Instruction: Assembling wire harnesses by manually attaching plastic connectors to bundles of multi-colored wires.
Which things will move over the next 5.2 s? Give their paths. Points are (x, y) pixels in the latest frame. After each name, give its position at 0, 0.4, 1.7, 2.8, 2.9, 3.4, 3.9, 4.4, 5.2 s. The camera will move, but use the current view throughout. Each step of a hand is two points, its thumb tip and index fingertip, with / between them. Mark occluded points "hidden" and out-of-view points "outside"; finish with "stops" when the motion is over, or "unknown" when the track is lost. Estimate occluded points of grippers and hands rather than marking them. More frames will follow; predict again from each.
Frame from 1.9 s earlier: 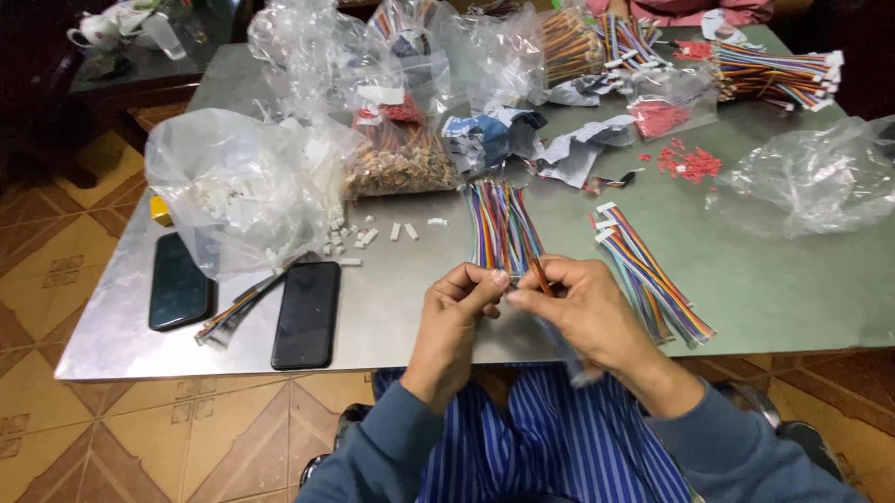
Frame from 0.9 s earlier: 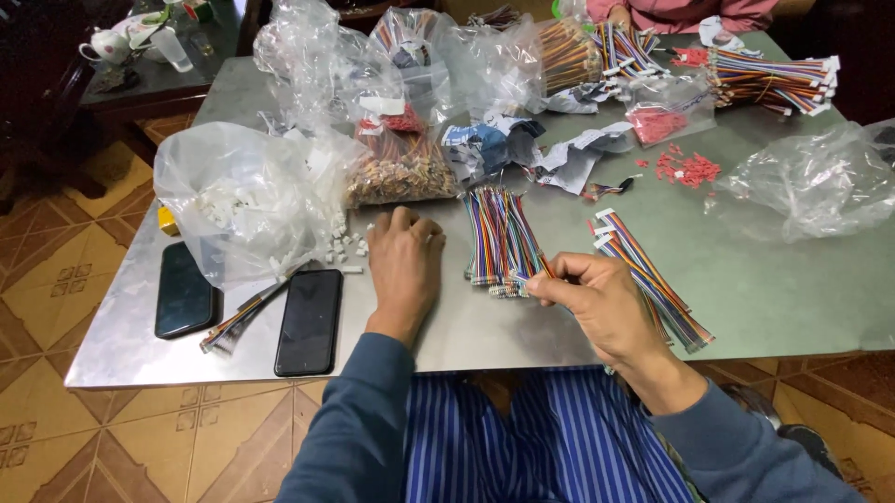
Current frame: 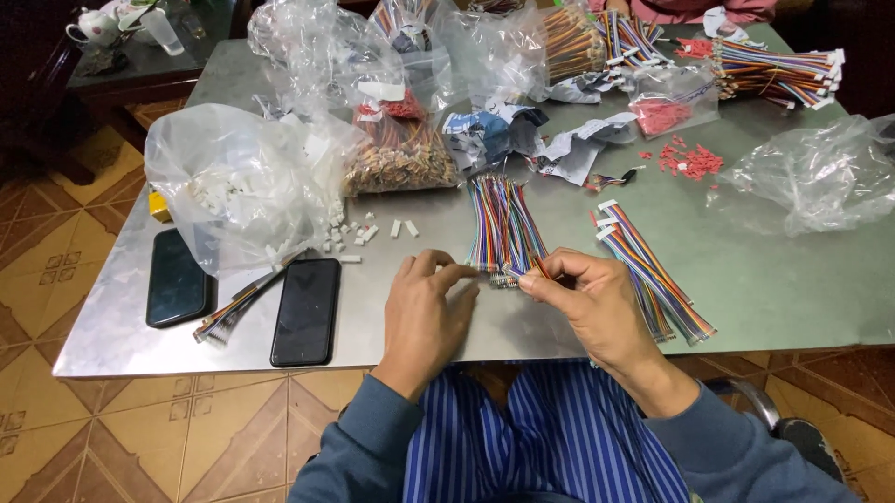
multi-colored ribbon wire harness: (548, 284) (532, 284) (535, 286) (560, 283) (558, 282) (570, 297) (568, 272) (550, 261) (568, 276)
left hand: (471, 290)/(473, 278) (509, 281)/(502, 282) (508, 275)/(506, 284) (472, 293)/(471, 288) (484, 288)/(481, 286) (528, 305)/(520, 300) (550, 323)/(547, 329) (541, 316)/(539, 320) (545, 327)/(536, 334)
right hand: (521, 283)/(530, 293) (510, 292)/(519, 300) (516, 294)/(522, 301) (542, 283)/(548, 291) (537, 284)/(545, 293) (555, 231)/(555, 238) (574, 214)/(576, 214) (541, 256)/(530, 271) (553, 272)/(559, 275)

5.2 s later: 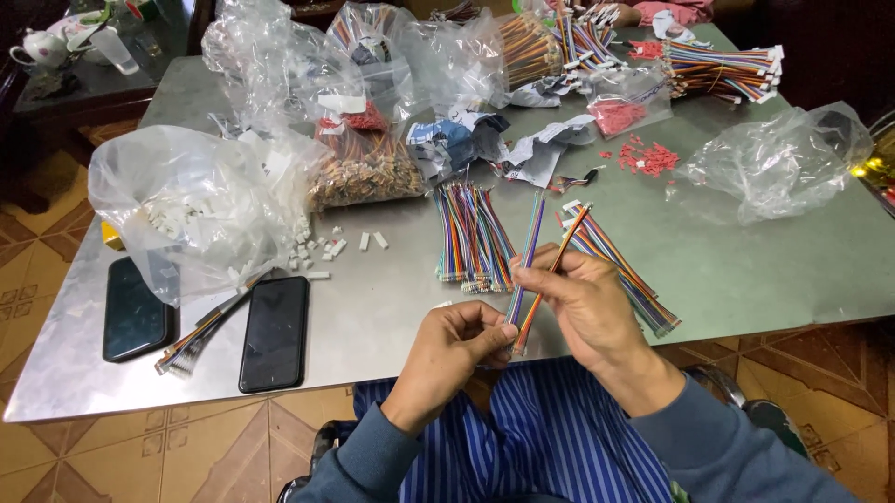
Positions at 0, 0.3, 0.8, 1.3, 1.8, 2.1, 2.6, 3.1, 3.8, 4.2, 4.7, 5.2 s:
multi-colored ribbon wire harness: (534, 277) (538, 283) (542, 328) (534, 363) (540, 330) (552, 323) (508, 285) (498, 289) (504, 291) (541, 324) (502, 294) (500, 294)
white plastic connector: (442, 305) (442, 305) hidden hidden hidden hidden (460, 286) (469, 288) (476, 293) stops
left hand: (515, 328)/(508, 336) (520, 333)/(513, 346) (502, 306)/(497, 296) (501, 307)/(492, 307) (479, 305)/(461, 274) (438, 313)/(434, 293) (454, 287)/(461, 281) (465, 288)/(471, 275) (471, 295)/(474, 278) (472, 307)/(475, 281) stops
right hand: (519, 274)/(525, 275) (533, 248)/(541, 244) (517, 272)/(536, 278) (483, 332)/(509, 336) (489, 293)/(505, 308) (502, 293)/(517, 305) (499, 296)/(516, 310) (483, 303)/(489, 310) (493, 301)/(500, 314) (492, 308)/(505, 317) (489, 306)/(493, 312) (491, 308)/(489, 314)

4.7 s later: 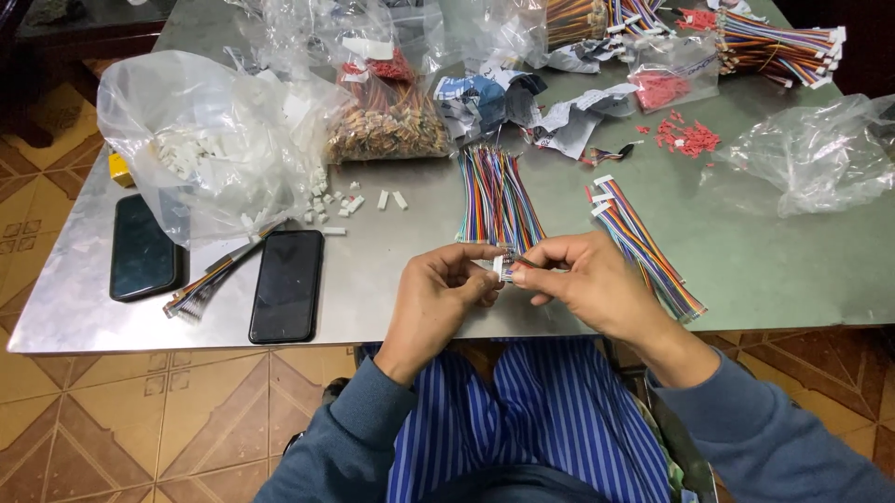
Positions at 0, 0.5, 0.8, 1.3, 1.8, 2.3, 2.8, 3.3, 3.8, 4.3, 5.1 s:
multi-colored ribbon wire harness: (529, 267) (527, 266) (528, 269) (523, 266) (520, 256) (518, 261) (550, 260) (506, 220) (546, 227) (550, 238) (541, 342)
white plastic connector: (499, 268) (499, 268) (500, 268) (501, 268) (502, 256) (502, 251) (548, 178) (494, 135) (567, 151) (566, 160) (482, 277)
left hand: (495, 279)/(500, 255) (495, 277)/(501, 254) (496, 277)/(502, 256) (497, 274)/(504, 250) (496, 251)/(503, 253) (500, 254)/(507, 267) (541, 294)/(536, 275) (526, 293)/(516, 302) (533, 306)/(523, 314) (541, 320)/(531, 326) (512, 279)/(505, 273)
right hand: (514, 279)/(517, 285) (516, 281)/(513, 287) (512, 285)/(517, 288) (518, 277)/(510, 280) (519, 265)/(508, 272) (508, 268)/(501, 277) (542, 195)/(538, 205) (513, 275)/(517, 280) (539, 252)/(547, 261) (563, 197)/(573, 206) (504, 301)/(520, 305)

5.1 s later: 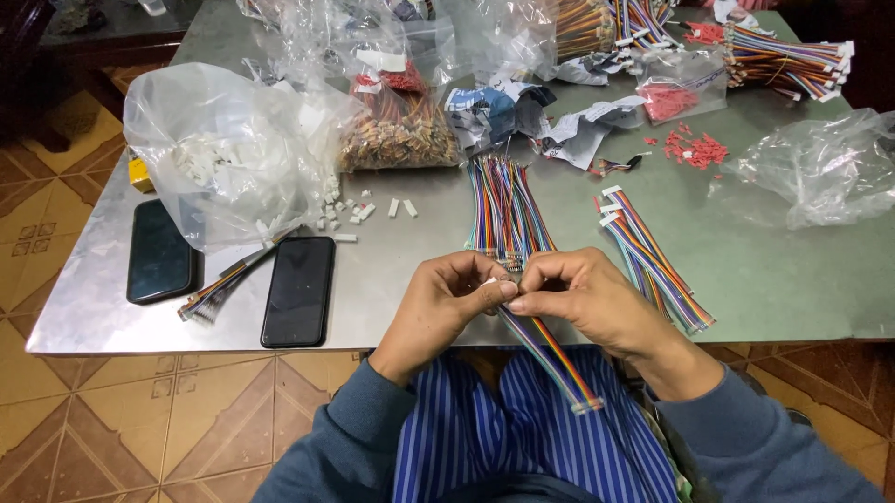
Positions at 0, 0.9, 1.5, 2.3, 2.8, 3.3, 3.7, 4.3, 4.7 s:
multi-colored ribbon wire harness: (548, 349) (568, 318) (563, 326) (575, 332) (566, 317) (549, 298) (526, 287) (521, 281) (518, 274)
white plastic connector: (491, 284) (494, 276) (496, 271) (505, 268) (507, 270) (507, 266) (505, 268) (502, 261) (501, 257)
left hand: (520, 286)/(513, 280) (511, 287)/(509, 271) (491, 267)/(493, 252) (505, 271)/(507, 257) (511, 281)/(509, 260) (509, 279)/(507, 258) (507, 277)/(507, 258) (508, 258)/(513, 264) (495, 256)/(496, 268)
right hand: (512, 307)/(527, 312) (536, 275)/(534, 274) (516, 279)/(512, 282) (528, 277)/(523, 282) (534, 282)/(521, 285) (528, 278)/(516, 282) (519, 272)/(509, 276) (514, 268)/(503, 280) (509, 282)/(504, 271)

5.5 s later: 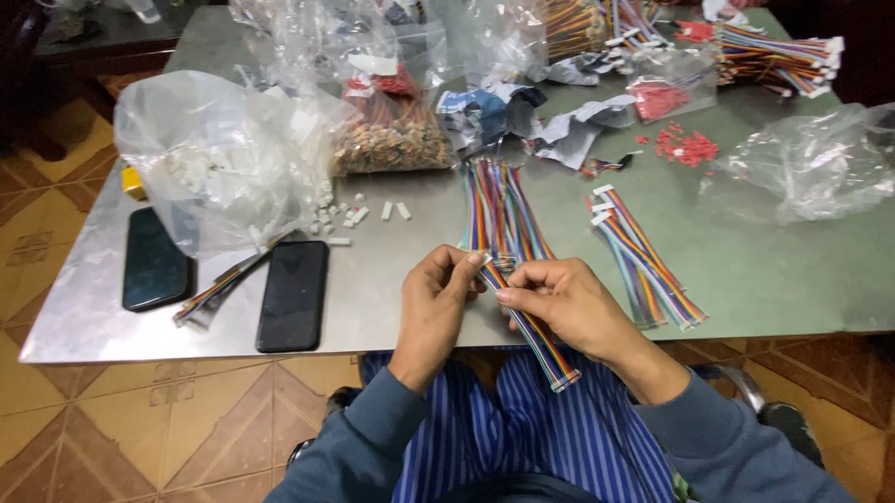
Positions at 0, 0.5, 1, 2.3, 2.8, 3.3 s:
left hand: (477, 253)/(481, 271) (467, 249)/(468, 237) (512, 294)/(517, 257) (513, 274)/(510, 270) (506, 274)/(501, 278) (502, 275)/(505, 286)
right hand: (501, 296)/(500, 296) (582, 226)/(583, 214) (554, 231)/(551, 215) (522, 212)/(523, 207) (506, 267)/(510, 265) (504, 271)/(509, 269)

